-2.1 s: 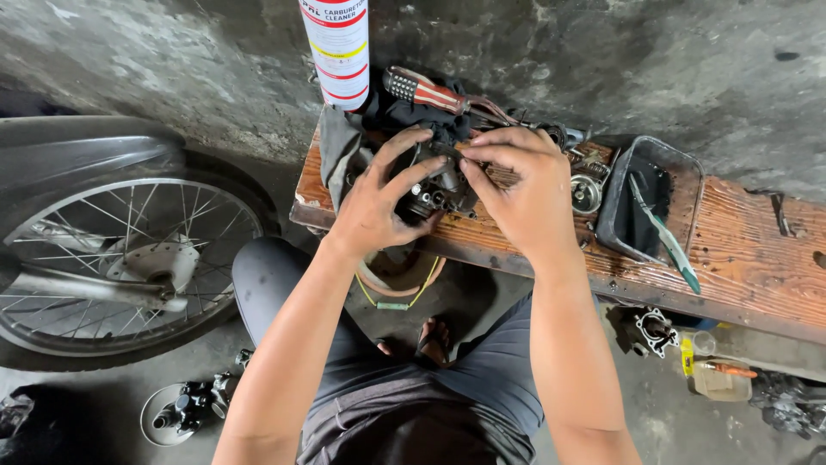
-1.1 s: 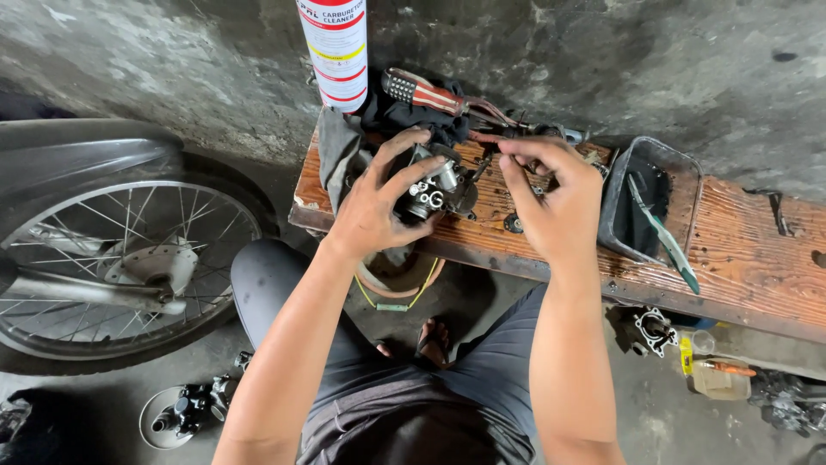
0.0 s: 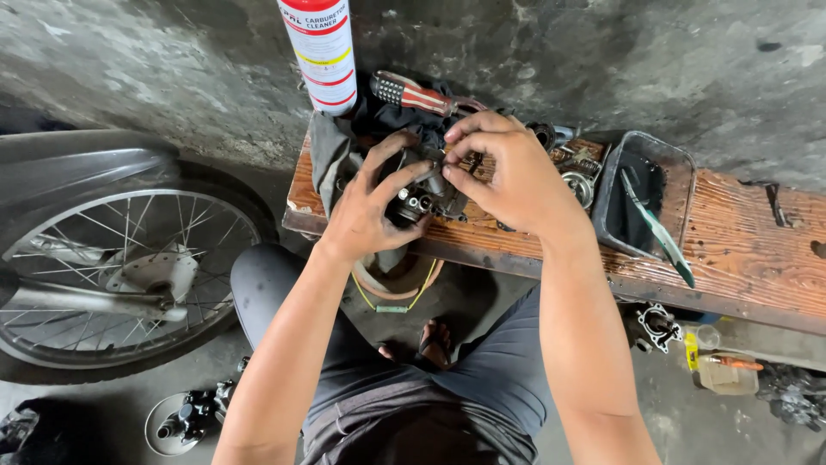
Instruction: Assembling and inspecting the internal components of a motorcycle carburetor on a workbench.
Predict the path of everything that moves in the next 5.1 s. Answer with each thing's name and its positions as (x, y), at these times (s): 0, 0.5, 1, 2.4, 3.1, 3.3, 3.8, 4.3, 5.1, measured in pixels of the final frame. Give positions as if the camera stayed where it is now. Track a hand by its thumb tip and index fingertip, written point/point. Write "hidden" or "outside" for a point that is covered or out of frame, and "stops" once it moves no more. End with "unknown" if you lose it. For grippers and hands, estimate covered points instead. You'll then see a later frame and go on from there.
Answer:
metal carburetor body: (425, 189) (425, 183) (425, 165) (418, 173) (414, 170) (409, 161) (415, 157) (412, 172) (413, 174)
small metal jet: hidden hidden (544, 217) (487, 163) (464, 144) (452, 174) (456, 182) (458, 141) (427, 146)
left hand: (430, 210)/(430, 165) (433, 209)/(433, 159) (434, 192)/(416, 129) (433, 198)/(415, 135) (428, 191)/(406, 127) (430, 180)/(401, 117) (431, 156)/(415, 128) (423, 173)/(409, 146) (429, 176)/(415, 145)
right hand: (451, 171)/(453, 168) (459, 157)/(464, 155) (549, 223)/(552, 219) (495, 169)/(487, 161) (473, 152)/(468, 137) (460, 186)/(458, 175) (469, 194)/(465, 182) (466, 147)/(459, 136) (426, 151)/(428, 149)

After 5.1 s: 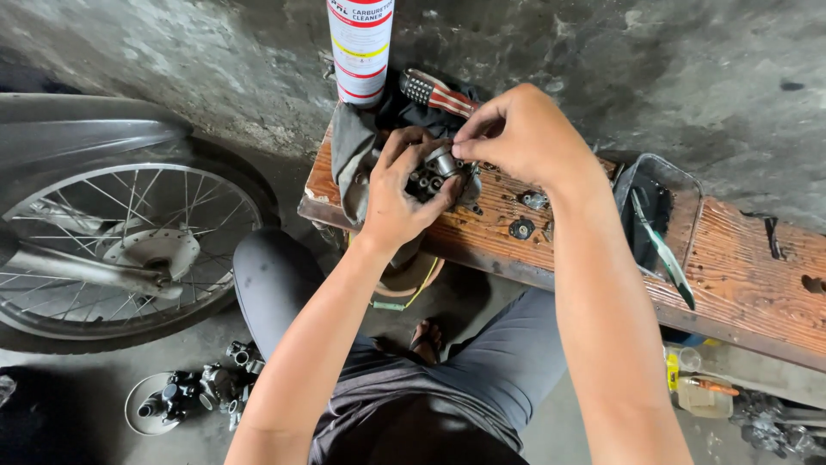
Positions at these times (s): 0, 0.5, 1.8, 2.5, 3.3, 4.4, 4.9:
metal carburetor body: (439, 173) (446, 169) (455, 167) (456, 166) (467, 170) stops
small slim screw: hidden hidden (552, 202) (537, 212) (489, 201) (463, 162) (467, 149)
left hand: (454, 176)/(444, 145) (459, 171)/(453, 140) (462, 170)/(455, 131) (462, 172)/(448, 125) (468, 183)/(460, 149) (457, 161)/(460, 158) (468, 146)/(462, 145)
right hand: (453, 151)/(455, 150) (465, 143)/(464, 153) (557, 208)/(553, 202) (539, 225)/(536, 217) (493, 213)/(487, 205) (478, 190)/(474, 172) (474, 189)/(492, 167)

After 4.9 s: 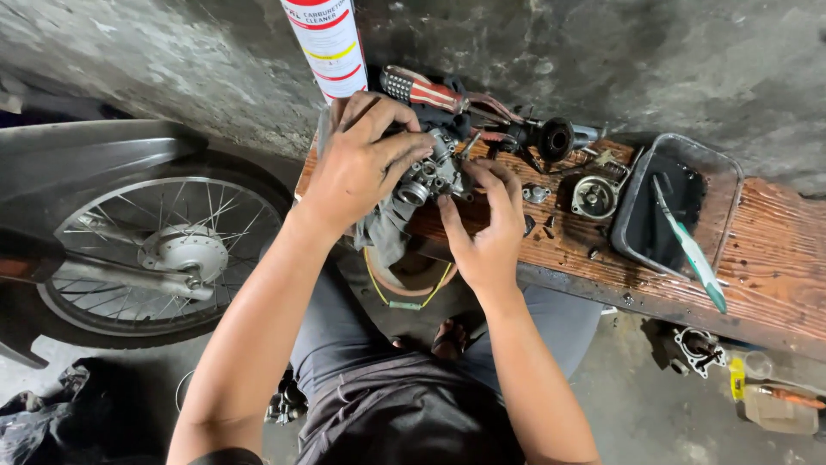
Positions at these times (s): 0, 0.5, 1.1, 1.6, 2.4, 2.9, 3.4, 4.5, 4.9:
stars-and-stripes screwdriver: (427, 92) (427, 92) (427, 92) (427, 92) (451, 95) (473, 84) (535, 132) (543, 99) (550, 100)
left hand: (429, 146)/(426, 145) (422, 148)/(423, 145) (420, 155)/(432, 132) (406, 162)/(420, 153) (440, 102)/(446, 104) (466, 102)/(489, 64) (478, 158)/(464, 95) (449, 161)/(439, 129) (454, 167)/(447, 132)
right hand: (447, 190)/(466, 165) (448, 194)/(463, 170) (447, 194)/(464, 169) (448, 195)/(464, 168) (452, 200)/(468, 171) (503, 199)/(513, 172) (609, 125)/(594, 100) (597, 81)/(616, 46) (608, 85)/(625, 46)

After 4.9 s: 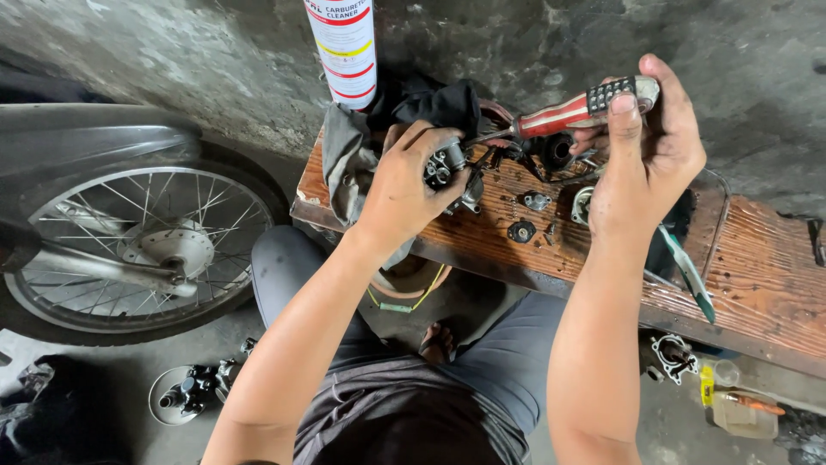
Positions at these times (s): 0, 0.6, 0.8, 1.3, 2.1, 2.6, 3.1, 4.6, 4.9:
stars-and-stripes screwdriver: (568, 111) (566, 97) (572, 100) (592, 156) (592, 166) (587, 155) (576, 165) (574, 177) (573, 184)
left hand: (465, 171)/(461, 136) (464, 171)/(469, 140) (467, 173)/(470, 142) (474, 181)/(474, 150) (476, 187)/(481, 154) (475, 192)/(478, 155) (456, 182)/(466, 142) (463, 181)/(472, 146) (465, 182)/(472, 146)
right hand: (628, 100)/(643, 64) (606, 80)/(639, 32) (623, 91)/(632, 47) (638, 162)/(664, 139) (644, 169)/(652, 144) (656, 145)/(654, 115) (637, 182)/(641, 146) (624, 179)/(611, 181) (618, 182)/(601, 194)

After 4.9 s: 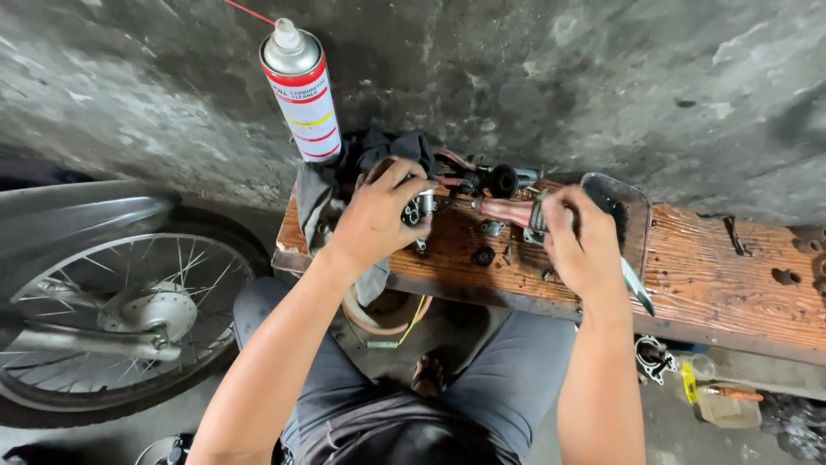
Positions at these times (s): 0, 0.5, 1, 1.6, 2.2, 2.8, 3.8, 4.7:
stars-and-stripes screwdriver: (515, 212) (516, 210) (518, 205) (518, 200) (507, 190) (503, 189) (495, 184) (493, 181)
right hand: (550, 206)/(539, 217) (556, 200)/(543, 207) (562, 196)/(545, 197) (567, 194)/(551, 169) (577, 189)/(555, 170) (546, 186)/(546, 175) (524, 179)/(536, 164) (532, 175)/(529, 151)

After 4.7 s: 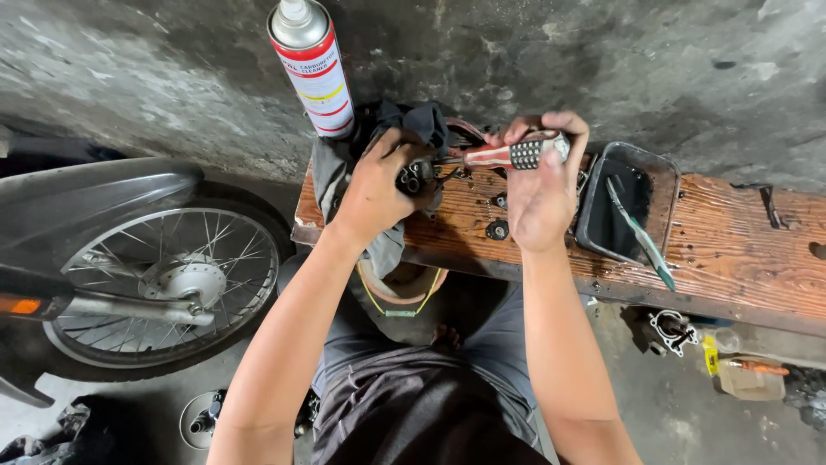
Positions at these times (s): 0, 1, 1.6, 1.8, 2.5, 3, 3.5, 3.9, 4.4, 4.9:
metal carburetor body: (416, 180) (414, 178) (414, 180) (414, 180) (414, 179) (416, 180) (425, 183) (435, 186) stops
stars-and-stripes screwdriver: (508, 155) (507, 151) (507, 155) (507, 155) (500, 159) (499, 157) (507, 163) (521, 180) (530, 185) (540, 187)
left hand: (438, 185)/(429, 160) (429, 187)/(425, 158) (425, 188)/(425, 159) (428, 186)/(427, 158) (431, 185)/(423, 156) (429, 189)/(426, 156) (423, 191)/(431, 158) (440, 202)/(445, 154) (445, 198)/(440, 158) (438, 211)/(451, 174)
right hand: (550, 149)/(548, 122) (537, 160)/(562, 119) (525, 167)/(561, 128) (529, 166)/(565, 128) (538, 168)/(563, 136) (529, 165)/(560, 129) (528, 167)/(562, 138) (549, 172)/(551, 172) (575, 165)/(562, 184) (579, 189)/(583, 167)

